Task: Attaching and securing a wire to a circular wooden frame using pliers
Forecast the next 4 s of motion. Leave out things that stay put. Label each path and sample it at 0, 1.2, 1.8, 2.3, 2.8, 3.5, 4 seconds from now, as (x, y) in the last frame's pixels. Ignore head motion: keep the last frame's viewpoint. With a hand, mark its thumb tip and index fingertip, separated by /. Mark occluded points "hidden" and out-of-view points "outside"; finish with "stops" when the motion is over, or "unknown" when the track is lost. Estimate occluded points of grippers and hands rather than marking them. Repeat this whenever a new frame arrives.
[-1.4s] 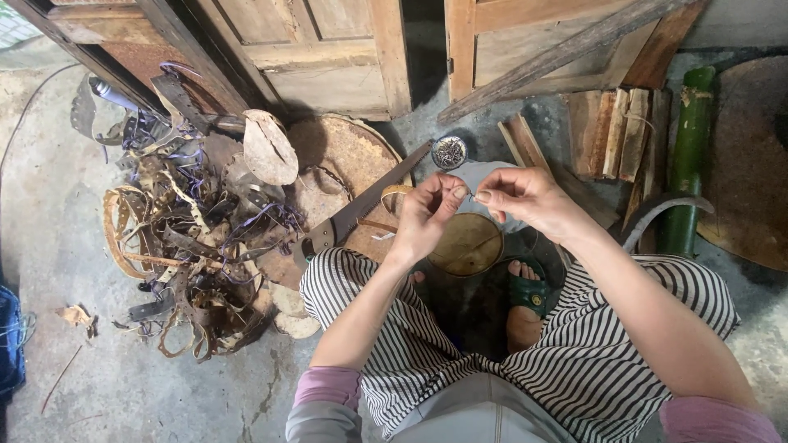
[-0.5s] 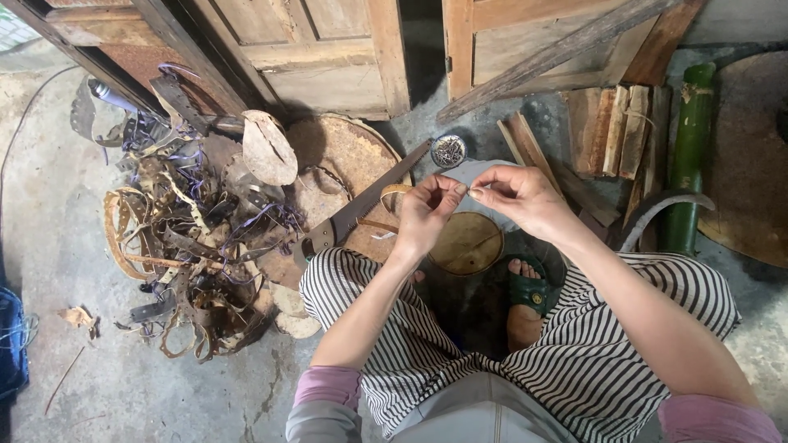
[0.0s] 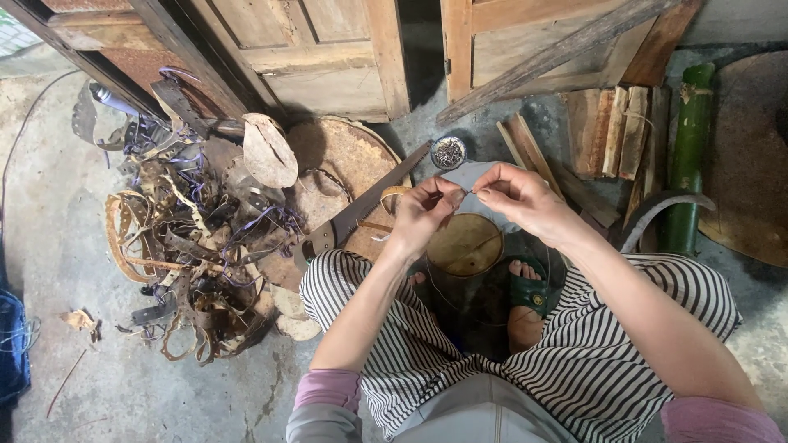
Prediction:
left hand: (461, 196)/(459, 196) (459, 199)/(461, 199) (465, 204)/(461, 200) (466, 211)/(459, 200) (469, 206)/(465, 199) (467, 202)/(466, 206) (464, 193)/(463, 197)

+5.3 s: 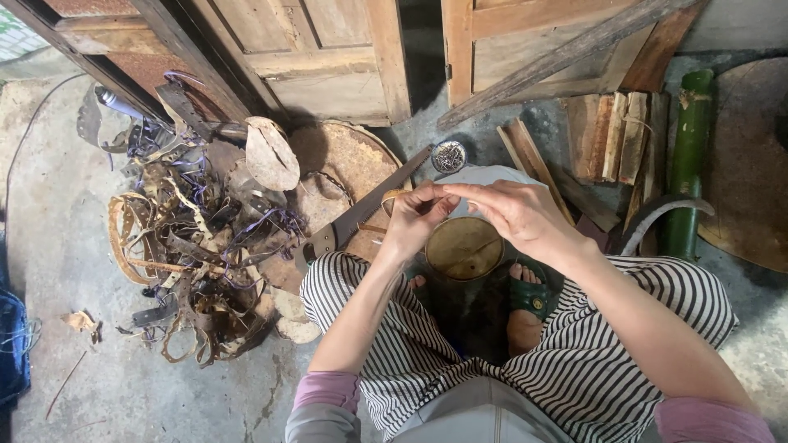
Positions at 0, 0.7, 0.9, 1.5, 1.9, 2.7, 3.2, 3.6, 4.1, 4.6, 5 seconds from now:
thin metal wire: (456, 198) (462, 203) (460, 201) (457, 194) (454, 192) (464, 204) (474, 214) (477, 223) (471, 221) (465, 218) (469, 215)
left hand: (462, 199)/(464, 197) (460, 206)/(462, 202) (458, 202)/(460, 196) (450, 200)/(452, 194) (449, 199)/(455, 193) (458, 213)/(460, 203) (466, 218)/(468, 212) (466, 231)/(474, 224) (459, 227)/(462, 221) (465, 227)/(462, 215) (464, 219)/(464, 213)
right hand: (479, 200)/(447, 185) (467, 205)/(457, 189) (466, 204)/(461, 189) (464, 197)/(472, 197) (463, 189)/(460, 184) (469, 205)/(471, 198) (484, 211)/(486, 239) (483, 225)/(483, 249) (483, 224)/(460, 235) (480, 225)/(459, 218) (481, 217)/(454, 210)

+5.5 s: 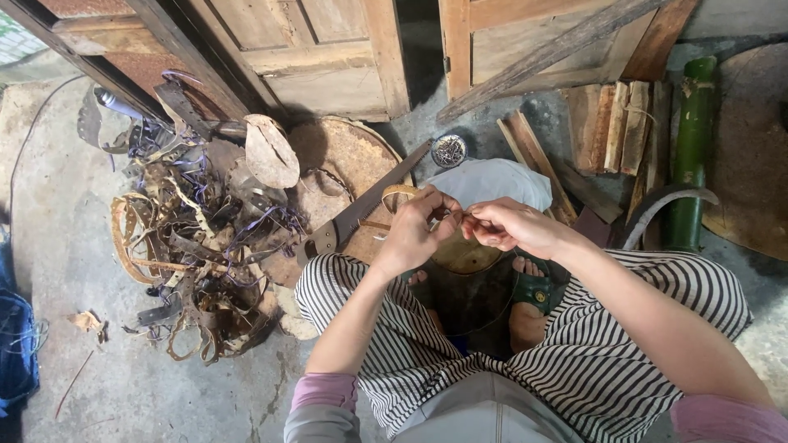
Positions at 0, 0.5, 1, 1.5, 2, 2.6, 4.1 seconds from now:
thin metal wire: (463, 213) (462, 212) (469, 216) (474, 212) (475, 206) (482, 187) (437, 108)
left hand: (458, 219)/(457, 214) (455, 222)/(459, 216) (461, 222)/(460, 219) (460, 219)/(461, 214) (469, 212)/(467, 207) (483, 193)/(479, 186) (428, 101)/(432, 101)
right hand: (475, 210)/(460, 229) (473, 217)/(454, 228) (484, 217)/(474, 232) (488, 211)/(488, 217) (477, 206)/(490, 206) (492, 186)/(500, 186) (593, 194)/(598, 193)

